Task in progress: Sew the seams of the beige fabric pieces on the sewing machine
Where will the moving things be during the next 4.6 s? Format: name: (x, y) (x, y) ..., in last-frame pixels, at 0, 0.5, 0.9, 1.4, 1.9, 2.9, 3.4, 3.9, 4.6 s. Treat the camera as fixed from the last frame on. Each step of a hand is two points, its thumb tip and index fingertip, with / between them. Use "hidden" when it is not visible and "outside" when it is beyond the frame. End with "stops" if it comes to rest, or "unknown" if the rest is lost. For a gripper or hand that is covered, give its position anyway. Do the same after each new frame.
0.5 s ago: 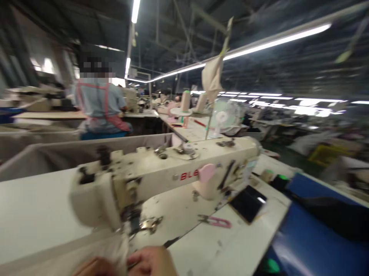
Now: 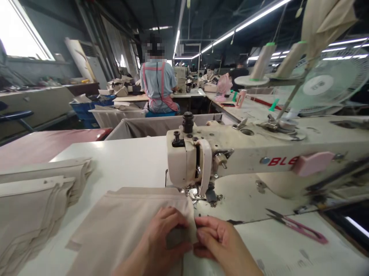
beige fabric piece: (130, 232) (131, 231) (134, 227) (136, 226) (135, 229) (137, 200) (136, 196) (161, 242) (157, 239)
left hand: (191, 243)/(188, 235) (187, 234)/(192, 236) (191, 241)/(198, 241) (193, 246)/(198, 246) (191, 249)/(199, 245) (178, 187)/(180, 191) (173, 176)/(176, 183) (171, 221)/(171, 211) (188, 219)/(195, 214)
right hand: (194, 230)/(189, 224) (188, 244)/(186, 224) (187, 241)/(183, 241) (189, 244)/(185, 246) (204, 242)/(194, 234) (195, 221)/(184, 212) (199, 224)/(185, 210) (198, 250)/(184, 237) (190, 215)/(185, 211)

